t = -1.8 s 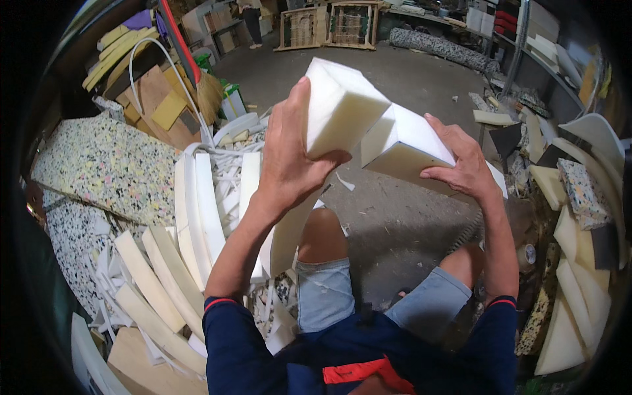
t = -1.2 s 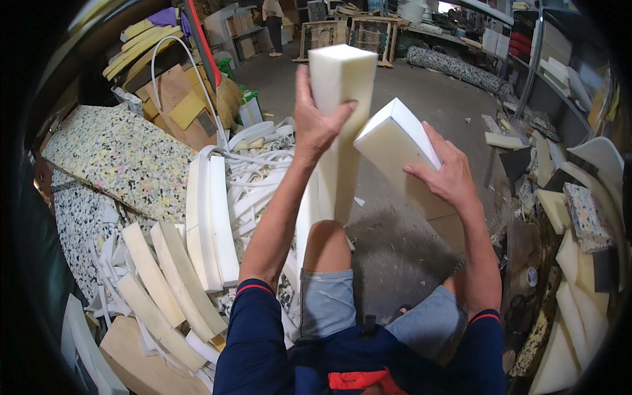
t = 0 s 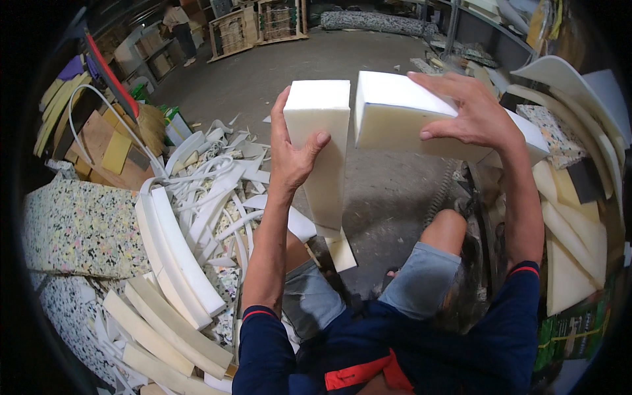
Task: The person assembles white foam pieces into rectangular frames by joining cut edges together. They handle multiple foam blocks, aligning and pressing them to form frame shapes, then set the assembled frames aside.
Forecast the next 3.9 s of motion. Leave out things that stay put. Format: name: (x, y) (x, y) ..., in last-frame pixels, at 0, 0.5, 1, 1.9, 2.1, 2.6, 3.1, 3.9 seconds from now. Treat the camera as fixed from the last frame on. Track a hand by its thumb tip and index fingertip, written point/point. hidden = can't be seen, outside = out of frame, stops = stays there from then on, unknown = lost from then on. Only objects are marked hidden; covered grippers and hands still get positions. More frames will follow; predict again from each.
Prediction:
long tapered white foam piece: (323, 158) (327, 175) (323, 180) (292, 173) (338, 153) (359, 157) (339, 160) (251, 220)
curved white foam block with blue lines: (439, 118) (439, 134) (436, 133) (403, 154) (419, 151) (438, 159) (406, 172) (404, 169)
left hand: (334, 132)/(288, 88) (356, 153)/(287, 100) (348, 159)/(276, 111) (291, 88)/(295, 96) (361, 116)/(355, 121) (383, 154)/(373, 148) (349, 128)/(346, 132) (310, 213)/(299, 201)
right hand: (427, 138)/(414, 74) (416, 152)/(400, 88) (410, 155)/(392, 91) (407, 150)/(414, 125) (424, 155)/(432, 140) (444, 165)/(453, 156) (406, 183)/(417, 166) (409, 174)/(412, 164)

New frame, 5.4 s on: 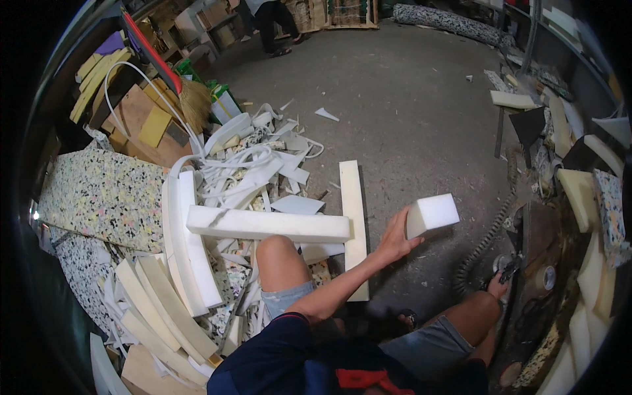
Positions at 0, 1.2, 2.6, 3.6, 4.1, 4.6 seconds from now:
curved white foam block with blue lines: (427, 217) (409, 191) (396, 185) (397, 192) (404, 192) (405, 194)
metal glue spray gun with coiled hose: (506, 269) (438, 248) (451, 252) (460, 251) (446, 265) (457, 262)
left hand: (422, 239)/(408, 204) (391, 209)/(390, 171) (383, 208)/(376, 172) (380, 212)/(378, 176) (389, 213)/(384, 176) (386, 214)/(384, 178)
right hand: (499, 271)/(504, 278) (445, 259)/(437, 265) (462, 248)/(452, 262) (471, 250)/(459, 266) (460, 269)/(449, 279) (467, 264)/(457, 277)

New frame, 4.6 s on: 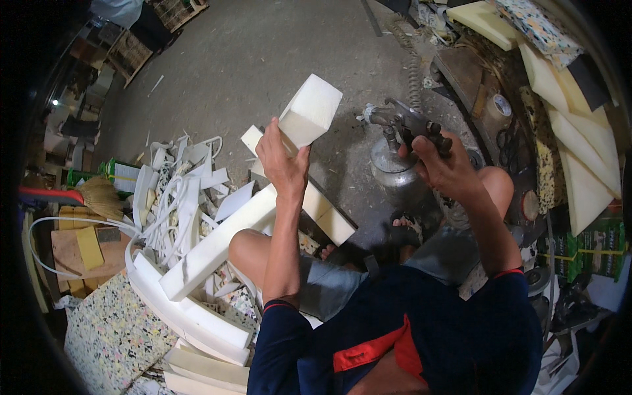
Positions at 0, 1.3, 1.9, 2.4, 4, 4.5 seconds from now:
long tapered white foam piece: (217, 242) (217, 242) (217, 242) (217, 242) (201, 187) (215, 212)
curved white foam block with blue lines: (306, 118) (294, 150) (286, 157) (344, 115) (370, 121) (367, 114)
metal glue spray gun with coiled hose: (400, 141) (453, 123) stops
left hand: (304, 149)/(275, 119) (277, 148)/(265, 137) (233, 162)/(235, 145) (283, 159)/(259, 142) (145, 240)/(132, 207) (144, 246)/(142, 201)
right hand: (409, 137)/(411, 156) (458, 119)/(466, 113) (483, 117)/(489, 99) (351, 125)/(352, 87) (378, 111)/(374, 79) (376, 109)/(371, 77)

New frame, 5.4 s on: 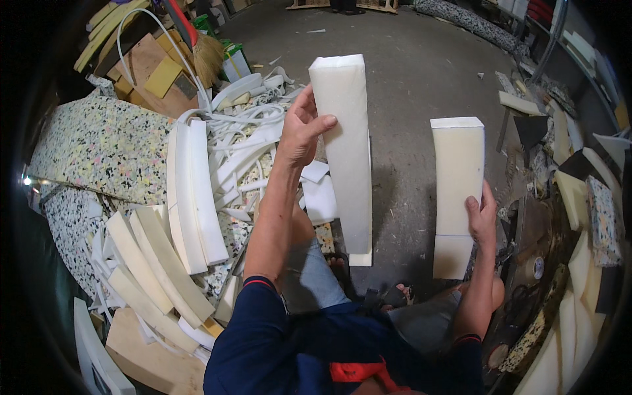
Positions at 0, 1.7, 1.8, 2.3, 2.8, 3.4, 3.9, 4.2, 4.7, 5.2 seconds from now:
long tapered white foam piece: (348, 158) (381, 163) (378, 160) (394, 155) (438, 187) (410, 204) (415, 218) (406, 221) (405, 214) (404, 216)
curved white foam block with blue lines: (457, 197) (464, 202) (463, 203) (470, 205) (483, 212) (546, 236) (545, 264) (531, 254) (530, 244) (530, 241)
left hand: (338, 122)/(327, 82) (385, 89)/(356, 74) (389, 100)/(348, 83) (410, 124)/(374, 84) (446, 178)/(435, 131) (412, 141)/(415, 118) (442, 211)/(424, 127) (439, 218)/(414, 123) (441, 214)/(412, 119) (439, 211)/(412, 120)
right hand: (467, 197)/(473, 174) (475, 192)/(480, 176) (473, 195)/(479, 178) (502, 193)/(478, 175) (510, 197)/(482, 169) (561, 262)/(570, 217) (546, 280)/(561, 215) (534, 273)/(550, 205) (532, 266)/(544, 199) (528, 261)/(543, 192)

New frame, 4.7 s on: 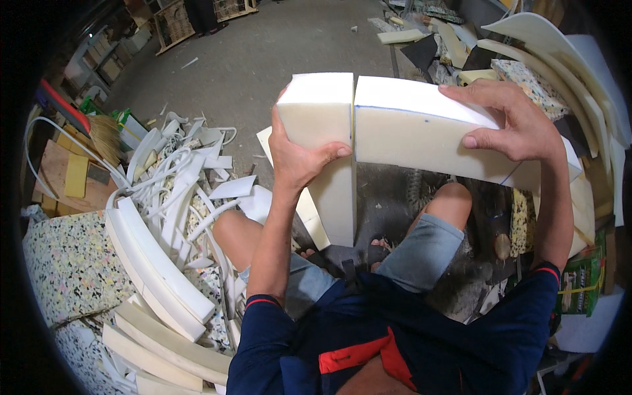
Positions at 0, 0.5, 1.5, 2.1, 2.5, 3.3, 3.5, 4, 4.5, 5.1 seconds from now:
long tapered white foam piece: (329, 170) (329, 172) (330, 161) (337, 154) (335, 155) (327, 178) (330, 179) (335, 181) (332, 142) (346, 137)
curved white foam block with blue lines: (454, 130) (453, 128) (449, 119) (450, 109) (453, 113) (441, 166) (442, 165) (444, 168) (450, 117) (477, 92)
left hand: (358, 151)/(295, 90) (355, 150)/(296, 91) (342, 112)/(312, 89) (346, 99)/(323, 81) (342, 115)/(303, 79) (347, 212)/(343, 136) (347, 209)/(343, 138) (350, 210)/(351, 141) (295, 104)/(273, 64) (352, 84)/(336, 73)
right hand: (468, 146)/(445, 89) (463, 145)/(441, 84) (459, 121)/(435, 77) (456, 106)/(432, 70) (460, 126)/(439, 70) (440, 186)/(429, 135) (440, 186)/(430, 135) (439, 187)/(427, 137) (437, 115)/(426, 76) (458, 70)/(440, 52)

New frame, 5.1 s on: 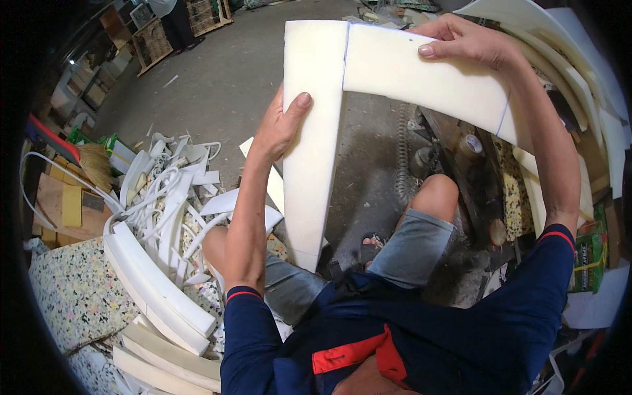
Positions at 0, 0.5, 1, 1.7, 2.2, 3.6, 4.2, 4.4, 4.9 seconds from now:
long tapered white foam piece: (313, 143) (330, 143) (315, 102) (274, 149) (303, 160) (253, 86) (278, 156) (281, 153) (272, 152)
curved white foam block with blue lines: (444, 79) (455, 72) (432, 76) (413, 127) (423, 123) (433, 97) (369, 164) (369, 177) (365, 171)
left hand: (311, 91)/(301, 80) (332, 86)/(320, 76) (320, 101)/(302, 38) (303, 195)/(296, 195) (300, 145)/(255, 86) (176, 182)/(188, 180) (182, 200)/(188, 198) (201, 181)/(212, 184) (198, 345)/(179, 362)
right hand: (420, 59)/(401, 43) (430, 61)/(417, 41) (444, 101)/(430, 42) (413, 171)/(412, 157) (398, 132)/(371, 80) (393, 31)/(390, 39) (351, 133)/(353, 134) (346, 150)/(351, 140) (360, 134)/(365, 129)

